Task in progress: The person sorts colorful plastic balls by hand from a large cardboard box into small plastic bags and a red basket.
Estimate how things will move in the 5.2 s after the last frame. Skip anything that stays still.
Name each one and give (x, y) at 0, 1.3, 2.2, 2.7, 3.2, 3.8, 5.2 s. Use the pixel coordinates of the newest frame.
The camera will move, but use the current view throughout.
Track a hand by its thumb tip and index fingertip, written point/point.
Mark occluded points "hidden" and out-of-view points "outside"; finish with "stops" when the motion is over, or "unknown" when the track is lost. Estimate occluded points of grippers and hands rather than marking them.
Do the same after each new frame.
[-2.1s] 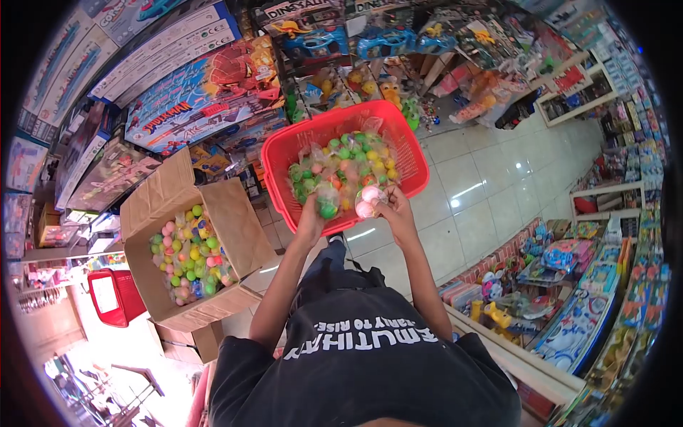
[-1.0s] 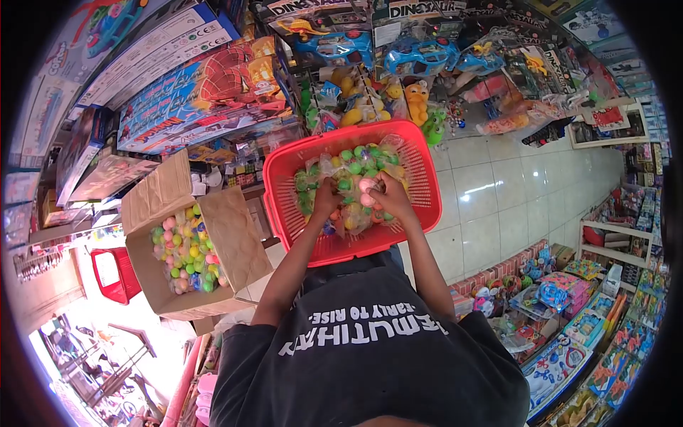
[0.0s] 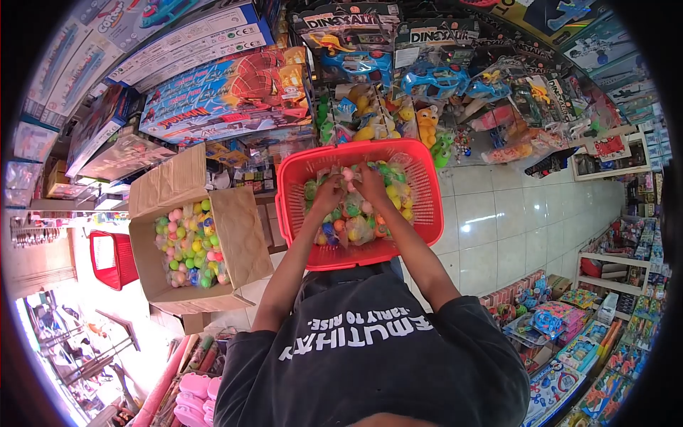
left hand: (341, 191)/(342, 176) (342, 206)/(342, 201) (342, 220)/(343, 212) (347, 290)/(350, 288) (310, 314)/(309, 313) (262, 328)/(264, 326) (170, 276)/(172, 272)
right hand: (353, 181)/(358, 169) (360, 205)/(360, 191) (373, 231)/(374, 218) (384, 283)/(381, 283) (367, 306)/(371, 304) (296, 311)/(301, 309) (180, 283)/(174, 271)

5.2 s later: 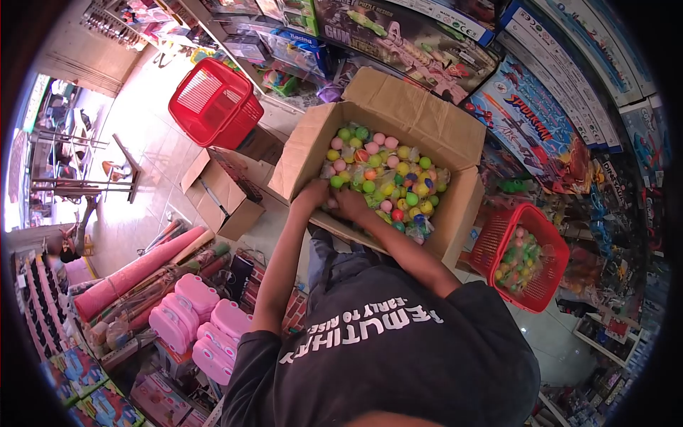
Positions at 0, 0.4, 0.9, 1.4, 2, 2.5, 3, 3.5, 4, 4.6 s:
bag of pale pink balls: hidden (349, 188) (336, 197) (338, 189) (371, 194) (435, 235) (483, 292) (510, 275) (516, 248) (510, 243)
bag of blue balls: hidden (346, 214) (346, 214) (347, 217) (383, 211) (446, 256) (492, 321) (530, 309) (509, 271) (491, 267)
left hand: (327, 191)/(328, 188) (346, 183)/(346, 178) (334, 186)/(328, 180) (333, 182)/(329, 175) (359, 193)/(364, 189) (438, 264)/(444, 230) (489, 306)/(490, 293) (516, 287)/(518, 275) (523, 250)/(522, 241) (513, 247)/(517, 235)
right hand: (333, 207)/(334, 189) (357, 183)/(350, 185) (345, 212)/(348, 204) (343, 211)/(350, 204) (388, 216)/(395, 217) (439, 263)/(446, 266) (492, 324)/(493, 324) (530, 316)/(531, 314) (512, 273)/(515, 268) (489, 283)/(490, 274)

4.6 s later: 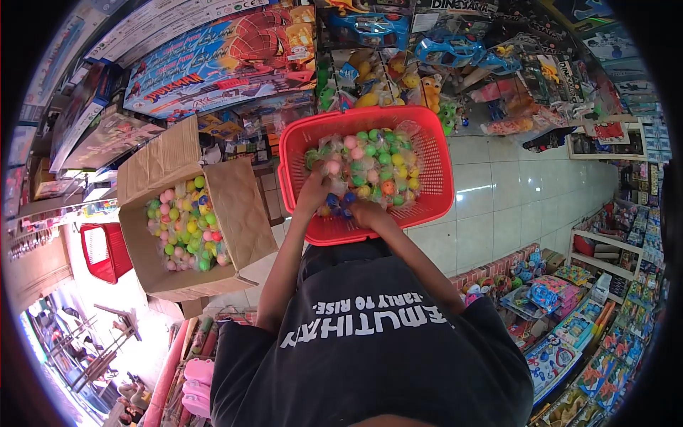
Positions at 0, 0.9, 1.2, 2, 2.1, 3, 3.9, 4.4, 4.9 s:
bag of pale pink balls: (332, 170) (343, 172) (344, 174) (345, 176) (344, 176) (343, 172) (343, 172) (343, 172) hidden
left hand: (327, 176)/(323, 160) (347, 184)/(338, 161) (347, 183)/(339, 163) (339, 193)/(343, 184) (339, 194)/(346, 185) (338, 193)/(347, 179) (344, 262)/(345, 259) (313, 295)/(314, 294) (260, 309)/(262, 304)
right hand: (355, 221)/(352, 211) (350, 223)/(352, 213) (348, 223)/(348, 213) (348, 224)/(347, 210) (346, 223)/(347, 208) (350, 222)/(344, 206) (380, 262)/(384, 257) (358, 255)/(360, 252) (276, 298)/(280, 296)

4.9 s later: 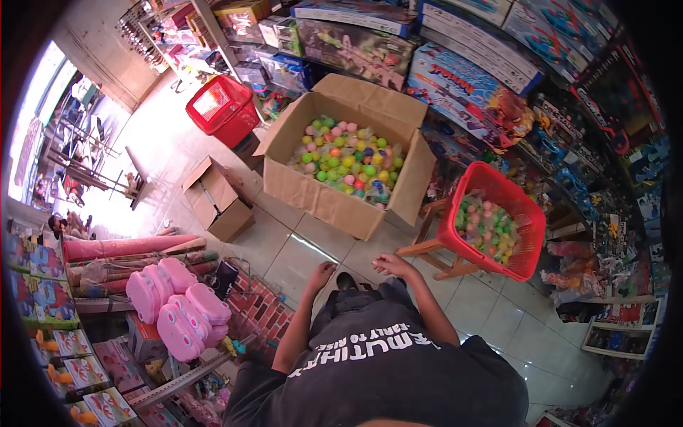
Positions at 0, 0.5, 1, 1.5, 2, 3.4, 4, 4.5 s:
bag of red and yellow balls: hidden hidden hidden hidden (330, 143) (307, 130) (337, 148) (405, 188)
bag of yellow balls: hidden hidden hidden hidden hidden (328, 137) (346, 159) (413, 199)
left hand: (334, 266)/(335, 265) (309, 192)/(311, 187) (317, 150)/(317, 139) (319, 155)/(321, 148) (324, 151)/(327, 140) (300, 126)/(303, 128) (335, 151)/(342, 151) (402, 195)/(410, 184)
right hand: (375, 262)/(374, 265) (351, 185)/(351, 189) (326, 145)/(329, 138) (333, 146)/(330, 134) (338, 140)/(339, 128) (326, 141)/(330, 137) (346, 166)/(350, 165) (410, 203)/(414, 208)

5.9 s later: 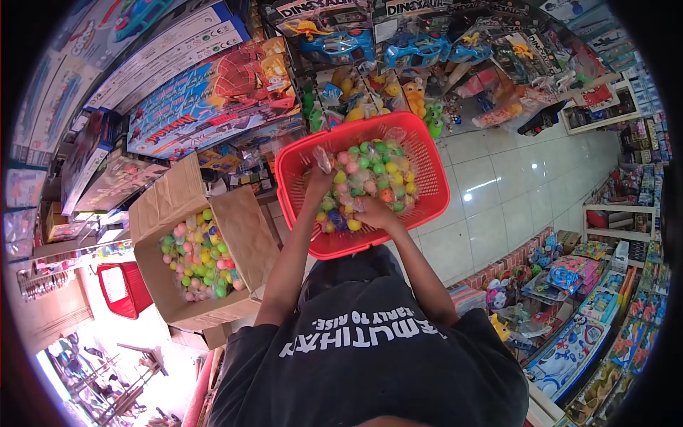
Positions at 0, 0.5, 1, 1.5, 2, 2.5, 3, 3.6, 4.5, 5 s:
bag of blue balls: (336, 219) (336, 219) (336, 219) (336, 219) (349, 218) (350, 215) (349, 217) (349, 217) hidden hidden
bag of red and yellow balls: (326, 171) (323, 187) (331, 201) hidden hidden hidden hidden hidden hidden hidden
bag of yellow balls: (352, 218) (355, 217) (352, 218) (336, 221) (340, 219) (339, 221) (338, 221) (338, 221) hidden hidden
left hand: (334, 171)/(327, 161) (332, 186)/(329, 183) (333, 194)/(341, 188) (333, 218)/(330, 211) (339, 221)/(334, 217) (336, 228)/(330, 224) (337, 223)/(332, 217) (340, 269)/(349, 264) (303, 325)/(305, 325) (255, 345)/(256, 340)
right hand: (351, 218)/(355, 207) (354, 216)/(351, 202) (352, 215)/(347, 202) (340, 222)/(339, 212) (354, 222)/(354, 210) (360, 231)/(353, 216) (365, 230)/(356, 214) (397, 264)/(391, 261) (346, 278)/(348, 277) (262, 340)/(262, 335)

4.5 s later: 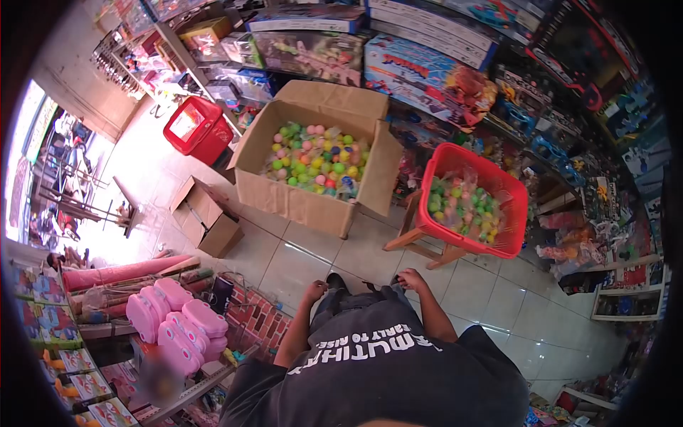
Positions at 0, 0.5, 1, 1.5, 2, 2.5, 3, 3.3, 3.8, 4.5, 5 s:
bag of orange and yellow balls: hidden hidden (303, 164) (303, 164) (301, 157) (298, 164) (296, 162) (300, 166) (315, 171) (370, 207) (407, 246)
bag of blue and yellow balls: hidden hidden (348, 153) (348, 153) (348, 153) (348, 153) (345, 155) (343, 155) (325, 158) (381, 195) (428, 250)
left hand: (328, 284)/(326, 287) (288, 257)/(290, 255) (272, 156)/(273, 152) (282, 161)/(284, 157) (287, 150)/(285, 142) (289, 149)/(287, 143) (285, 145)/(283, 143) (289, 148)/(288, 143) (309, 152)/(310, 155) (372, 192)/(379, 186) (422, 244)/(427, 230)
right hand: (397, 274)/(398, 275) (312, 250)/(311, 249) (298, 163)/(298, 164) (302, 154)/(301, 146) (301, 140)/(302, 136) (294, 139)/(295, 137) (341, 156)/(346, 146) (333, 157)/(343, 147) (313, 157)/(324, 154) (380, 195)/(382, 181) (434, 252)/(437, 244)

